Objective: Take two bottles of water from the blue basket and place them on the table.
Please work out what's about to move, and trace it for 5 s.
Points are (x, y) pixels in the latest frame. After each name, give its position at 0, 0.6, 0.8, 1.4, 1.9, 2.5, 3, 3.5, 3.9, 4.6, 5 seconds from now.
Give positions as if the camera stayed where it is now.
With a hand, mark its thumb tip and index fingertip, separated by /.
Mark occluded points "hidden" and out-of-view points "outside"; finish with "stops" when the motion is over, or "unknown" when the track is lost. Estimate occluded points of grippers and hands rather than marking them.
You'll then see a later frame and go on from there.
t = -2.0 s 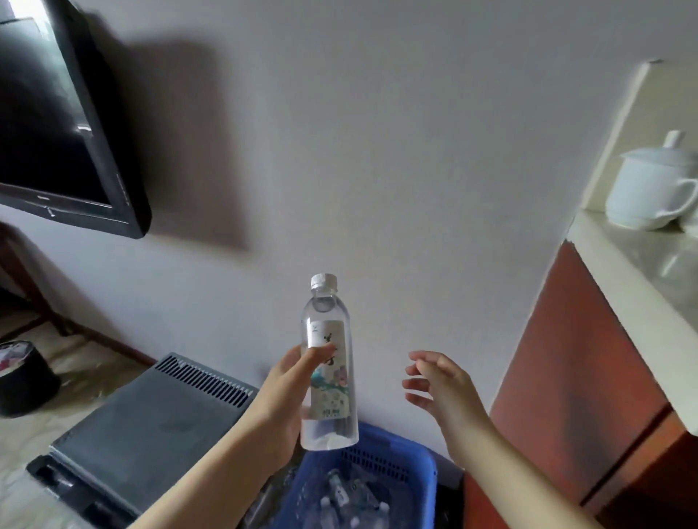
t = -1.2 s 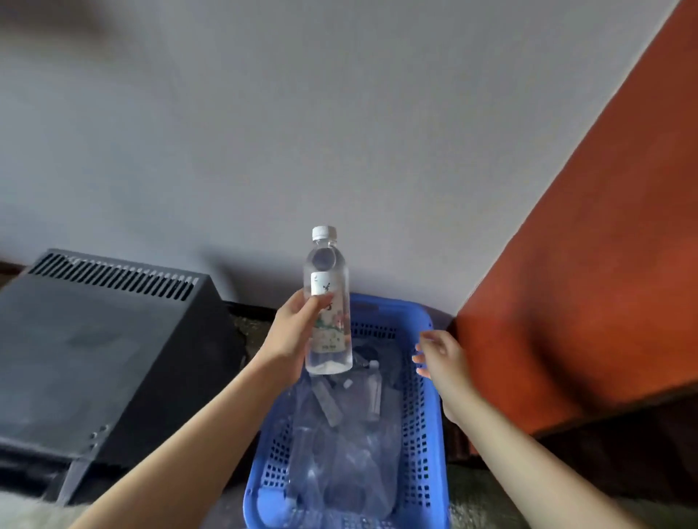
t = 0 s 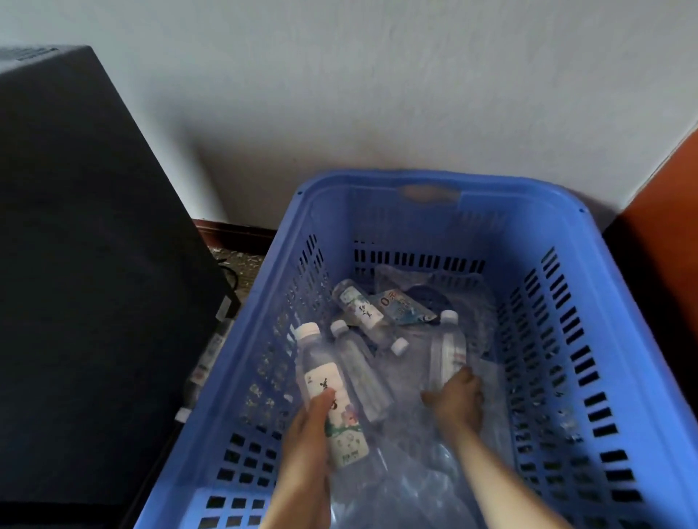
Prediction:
clear water bottle with floral label: (334, 407) (368, 343) (367, 285) hidden hidden hidden hidden hidden hidden hidden hidden
clear water bottle with teal label: (448, 360) (479, 328) (529, 278) hidden hidden hidden hidden hidden hidden hidden hidden
left hand: (336, 388)/(345, 388) (374, 328)/(381, 331) (373, 279)/(386, 277) unknown
right hand: (419, 396)/(461, 378) (492, 383)/(455, 347) (530, 329)/(465, 277) unknown

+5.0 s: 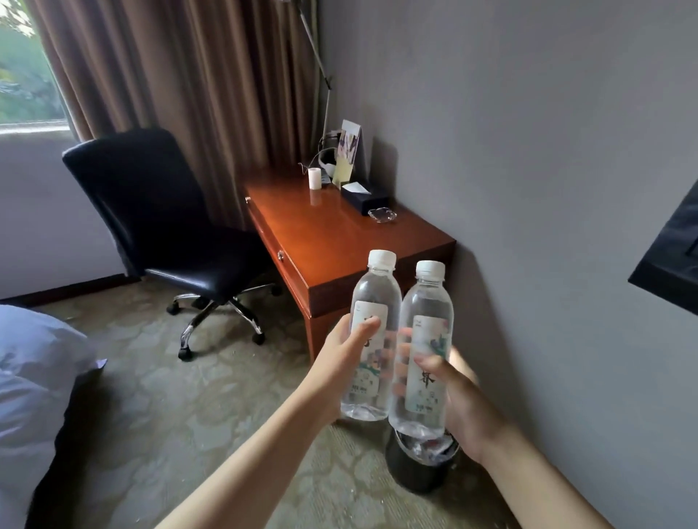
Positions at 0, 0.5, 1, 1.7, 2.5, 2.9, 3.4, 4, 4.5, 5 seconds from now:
clear water bottle with floral label: (372, 339) (324, 231) (351, 205) (386, 209) (396, 207) (395, 206) (395, 206) (395, 206) hidden hidden
clear water bottle with teal label: (422, 353) (365, 256) (382, 232) (407, 237) (412, 232) (412, 230) (410, 227) (410, 227) (410, 227) hidden
left hand: (384, 317)/(388, 317) (332, 211)/(339, 221) (358, 191)/(363, 199) (388, 210)/(395, 209) (394, 212)/(403, 205) (394, 210)/(400, 205) (384, 209)/(384, 209) (396, 257)/(399, 261) (449, 344)/(447, 344) outside
right hand: (412, 359)/(399, 329) (337, 238)/(344, 231) (361, 212)/(365, 210) (386, 219)/(400, 215) (394, 217)/(413, 212) (395, 214)/(413, 210) (414, 228)/(416, 225) (419, 299)/(416, 292) (456, 444)/(457, 435) outside

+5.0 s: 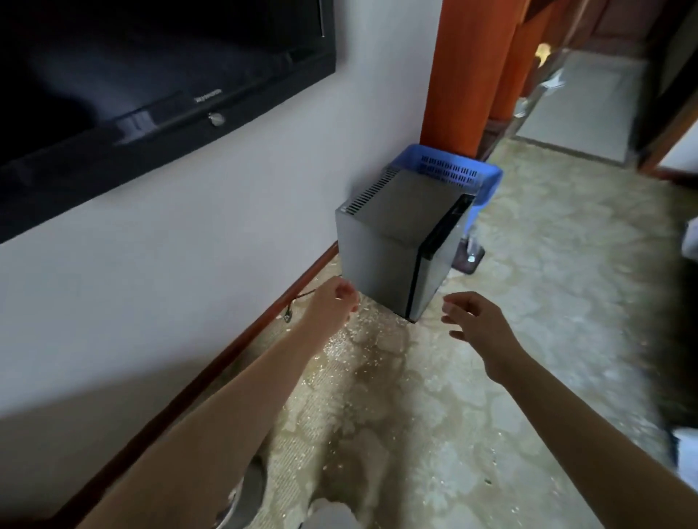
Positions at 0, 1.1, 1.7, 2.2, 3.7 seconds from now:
left hand: (355, 296)/(358, 295) (485, 148)/(487, 143) (450, 148)/(454, 145) (446, 132)/(449, 129) (432, 210)/(426, 214)
right hand: (445, 303)/(441, 300) (571, 132)/(569, 127) (546, 87)/(544, 84) (519, 72)/(516, 70) (434, 209)/(426, 209)

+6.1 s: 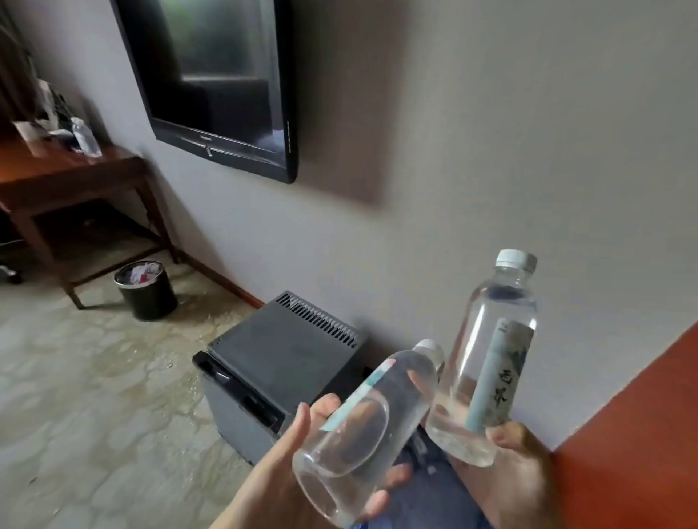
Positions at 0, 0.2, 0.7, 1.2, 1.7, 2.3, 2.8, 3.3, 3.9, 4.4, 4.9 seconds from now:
clear water bottle with teal label: (486, 362) (435, 339) (220, 291) (123, 251) (46, 202) outside outside (14, 126) (67, 124) (108, 133) (108, 134)
clear water bottle with teal label: (369, 434) (323, 431) (101, 290) (33, 243) outside outside outside outside (49, 120) (62, 117) (51, 111)
left hand: (412, 350)/(425, 360) (299, 452)/(335, 364) (98, 339)/(133, 275) (35, 248)/(45, 219) outside outside outside outside/(2, 119) (52, 116)/(57, 119) (60, 112)/(74, 120) (48, 107)/(64, 113)
right hand: (528, 433)/(476, 373) (430, 428)/(376, 381) (113, 349)/(137, 316) (8, 257)/(74, 239) outside/(11, 182) outside outside outside/(9, 122) (51, 120)/(63, 122) (100, 136)/(104, 129) (91, 136)/(112, 134)

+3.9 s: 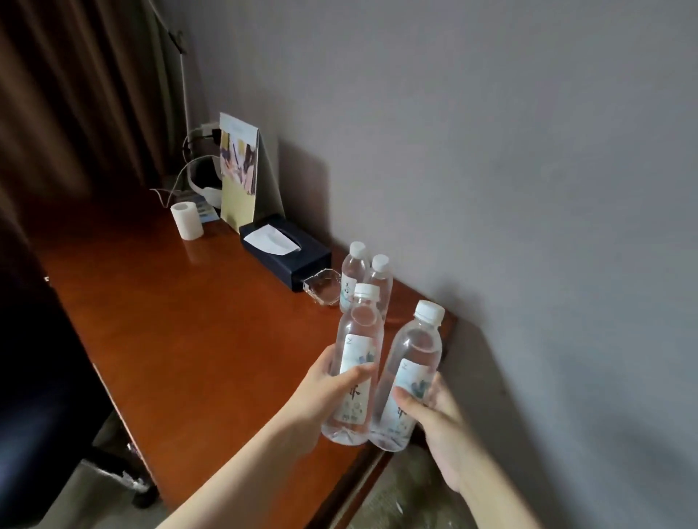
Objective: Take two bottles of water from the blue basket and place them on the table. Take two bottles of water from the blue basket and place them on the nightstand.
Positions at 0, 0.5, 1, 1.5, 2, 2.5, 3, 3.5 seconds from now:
clear water bottle with teal label: (408, 378) (407, 305) (403, 309) stops
clear water bottle with teal label: (354, 369) (329, 295) (322, 298) outside hidden hidden hidden hidden
left hand: (377, 363)/(365, 350) (340, 294)/(340, 288) (331, 302)/(340, 287) outside unknown
right hand: (389, 396)/(394, 368) (391, 319)/(402, 300) (400, 348)/(444, 331) outside unknown

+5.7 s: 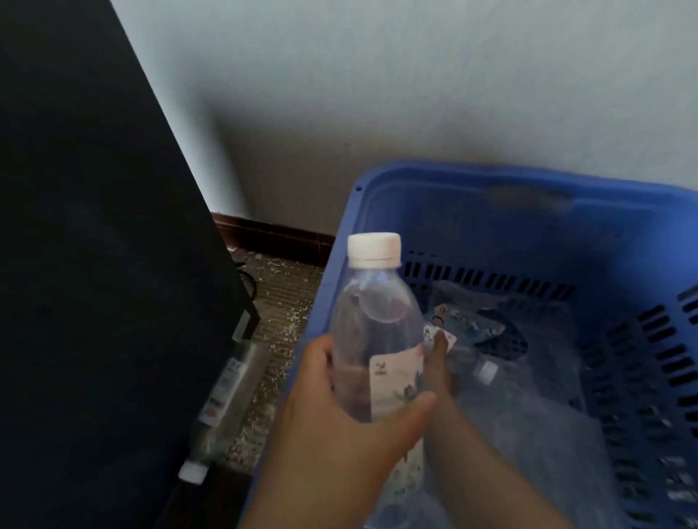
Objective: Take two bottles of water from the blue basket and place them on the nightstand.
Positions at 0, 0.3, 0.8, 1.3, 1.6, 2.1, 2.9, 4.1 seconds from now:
clear water bottle with green floral label: (445, 347) (485, 332) hidden hidden hidden hidden hidden hidden
right hand: (437, 330)/(421, 349) (486, 333)/(479, 334) unknown

